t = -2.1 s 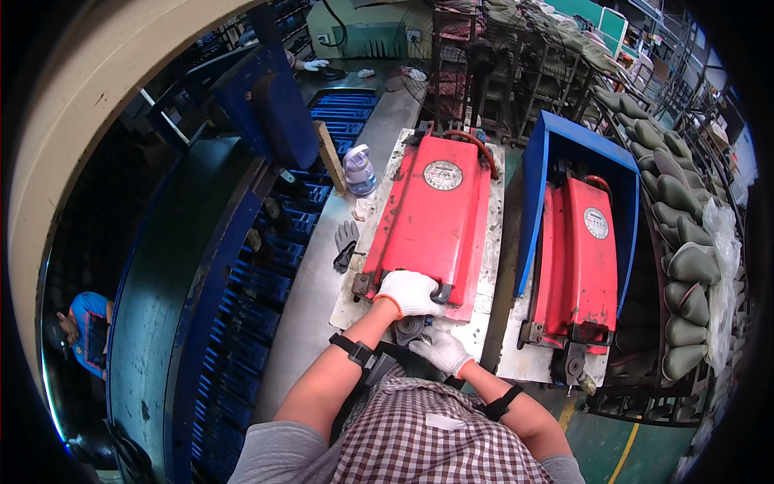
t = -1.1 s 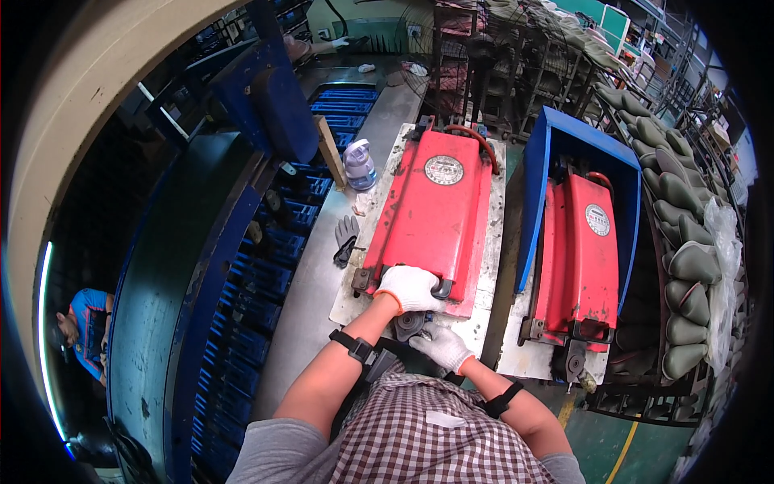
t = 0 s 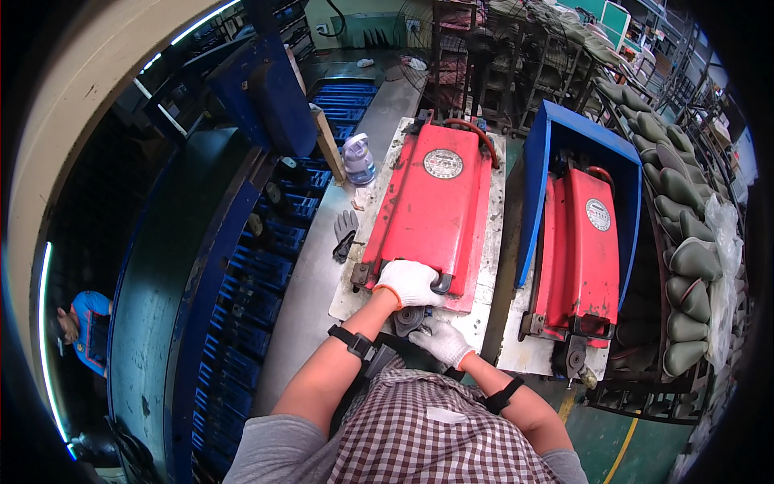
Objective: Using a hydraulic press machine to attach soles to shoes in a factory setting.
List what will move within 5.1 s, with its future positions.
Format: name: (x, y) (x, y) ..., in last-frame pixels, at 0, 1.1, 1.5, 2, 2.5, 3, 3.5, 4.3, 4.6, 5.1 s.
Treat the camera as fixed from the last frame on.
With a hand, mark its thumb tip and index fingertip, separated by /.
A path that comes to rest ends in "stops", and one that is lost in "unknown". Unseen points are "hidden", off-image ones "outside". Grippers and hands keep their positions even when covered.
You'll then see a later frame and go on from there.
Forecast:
red press lid: hidden (433, 210) (429, 211) (428, 205) (470, 170) (436, 175) stops
press locking lever with taped handle: (422, 330) (425, 339) (404, 345) (387, 342) stops
black shoe on green last: hidden hidden hidden hidden hidden (439, 279) (412, 330) (370, 307) (324, 299) (253, 276)
right hand: (411, 335)/(416, 327) (412, 333)/(416, 336) (389, 350)/(397, 358) (392, 334)/(394, 338) (415, 239)/(436, 211) (470, 296)/(456, 267) (466, 346)/(431, 327) (418, 327)/(397, 307) (348, 318)/(351, 294) (404, 318)/(403, 309)

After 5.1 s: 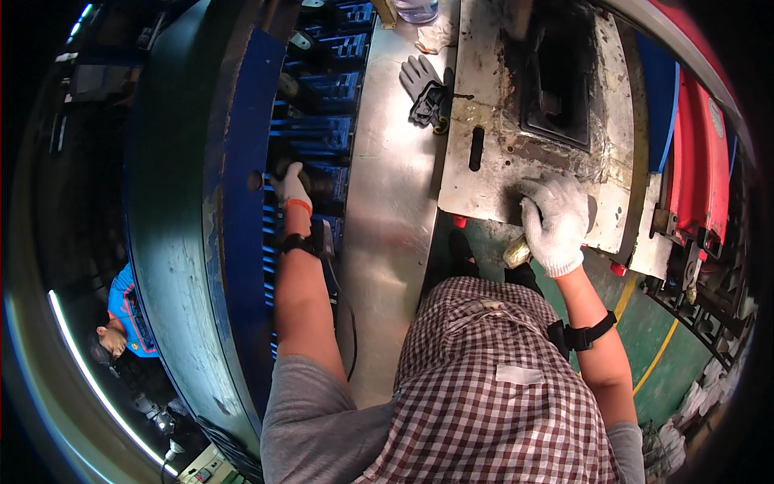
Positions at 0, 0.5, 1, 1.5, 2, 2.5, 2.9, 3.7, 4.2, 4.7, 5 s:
red press lid: hidden hidden hidden hidden hidden hidden (709, 87) (587, 61) (561, 55) (556, 50) (557, 49)
press locking lever with taped handle: (518, 250) (518, 250) (518, 250) (518, 250) (518, 250) (518, 250) (518, 250) (521, 240) (547, 251) (527, 224) (527, 224)
press locking lever with taped handle: (687, 293) (687, 293) (687, 293) (687, 293) (687, 293) (687, 293) (687, 293) (687, 293) (687, 293) (687, 293) (681, 278)
black shoe on green last: hidden hidden (292, 317) (291, 307) (362, 234) (574, 75) (563, 67) hidden hidden hidden hidden
left hand: (298, 163)/(284, 163) (292, 279)/(280, 301) (277, 309)/(283, 310) (296, 301)/(289, 308) (360, 270)/(373, 246) (535, 95)/(462, 3) unknown
right hand: (530, 201)/(529, 188) (547, 199)/(539, 186) (551, 194)/(547, 184) (545, 194)/(544, 185) (477, 247)/(474, 204) (554, 88)/(572, 59) (538, 88)/(557, 60) (516, 261)/(506, 245) (543, 241)/(520, 242) (671, 258)/(677, 248) (688, 263)/(685, 266)

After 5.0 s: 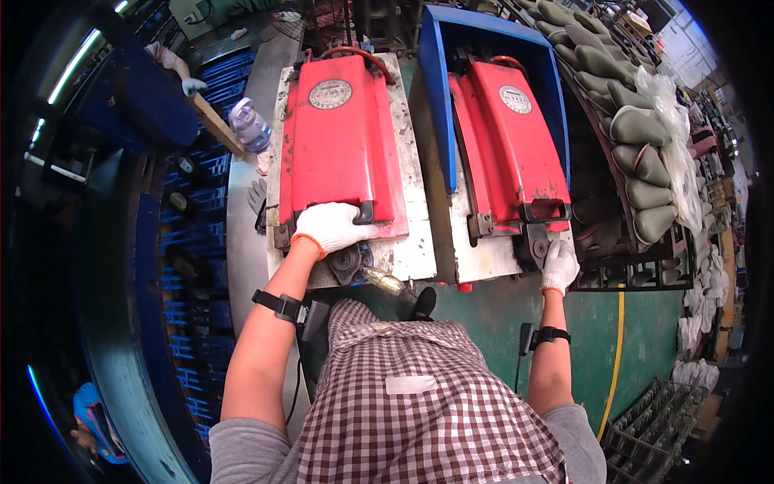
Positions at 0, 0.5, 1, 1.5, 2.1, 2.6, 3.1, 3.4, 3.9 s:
left hand: (377, 232)/(348, 226) (366, 237)/(338, 229) (350, 239)/(327, 231) stops

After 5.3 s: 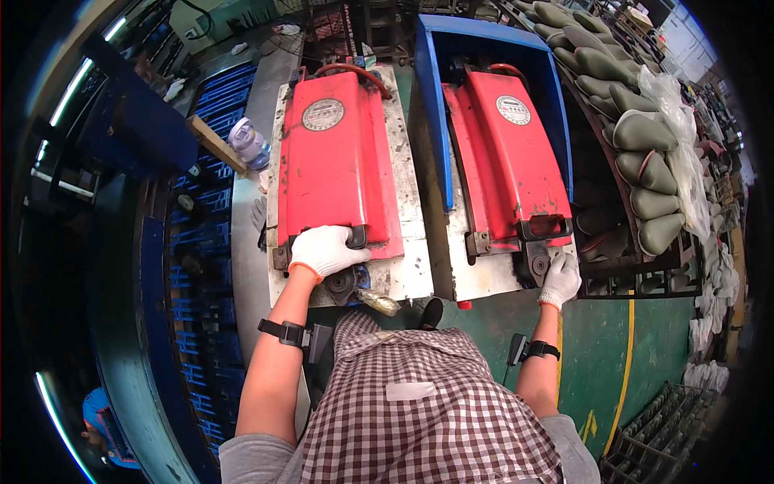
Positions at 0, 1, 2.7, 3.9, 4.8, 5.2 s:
red press lid: (334, 165) (341, 165) (397, 146) stops
press locking lever with taped handle: (554, 272) (552, 272) (540, 286) stops
black shoe on green last: hidden hidden (461, 239) (260, 321) hidden hidden
left hand: (371, 257)/(345, 249) (365, 245)/(350, 233) (376, 175)/(399, 166) (241, 319)/(247, 314) (232, 410)/(219, 425) (228, 421)/(234, 419)
right hand: (562, 251)/(563, 255) (554, 253)/(558, 253) (522, 261)/(483, 244) (362, 293)/(347, 279) (402, 276)/(385, 266) (406, 276)/(391, 265)

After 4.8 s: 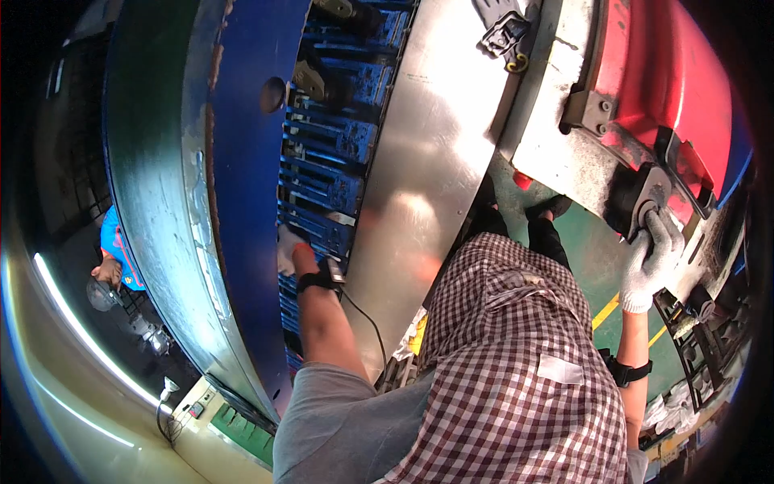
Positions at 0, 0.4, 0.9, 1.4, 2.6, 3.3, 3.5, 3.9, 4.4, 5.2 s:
red press lid: (663, 91) (663, 91) (663, 91) (663, 91) (663, 91) (663, 91) (663, 91) (655, 47) (626, 36) (628, 37)
red press lid: hidden hidden hidden hidden (744, 205) (720, 184) (726, 185) (735, 202) stops
press locking lever with taped handle: (686, 324) (686, 324) (686, 324) (686, 324) (686, 324) (671, 324) (682, 311) (685, 302) stops
black shoe on green last: hidden (277, 240) (552, 192) (746, 255) hidden hidden hidden hidden hidden hidden
left hand: (282, 226)/(258, 245) (271, 241)/(279, 238) (534, 294)/(538, 222) unknown
right hand: (650, 232)/(653, 212) (649, 232)/(652, 213) (631, 272)/(649, 228) (736, 272)/(749, 255) (718, 283)/(721, 278) (673, 335)/(671, 323) (695, 344)/(695, 329) (699, 296)/(698, 293) stops

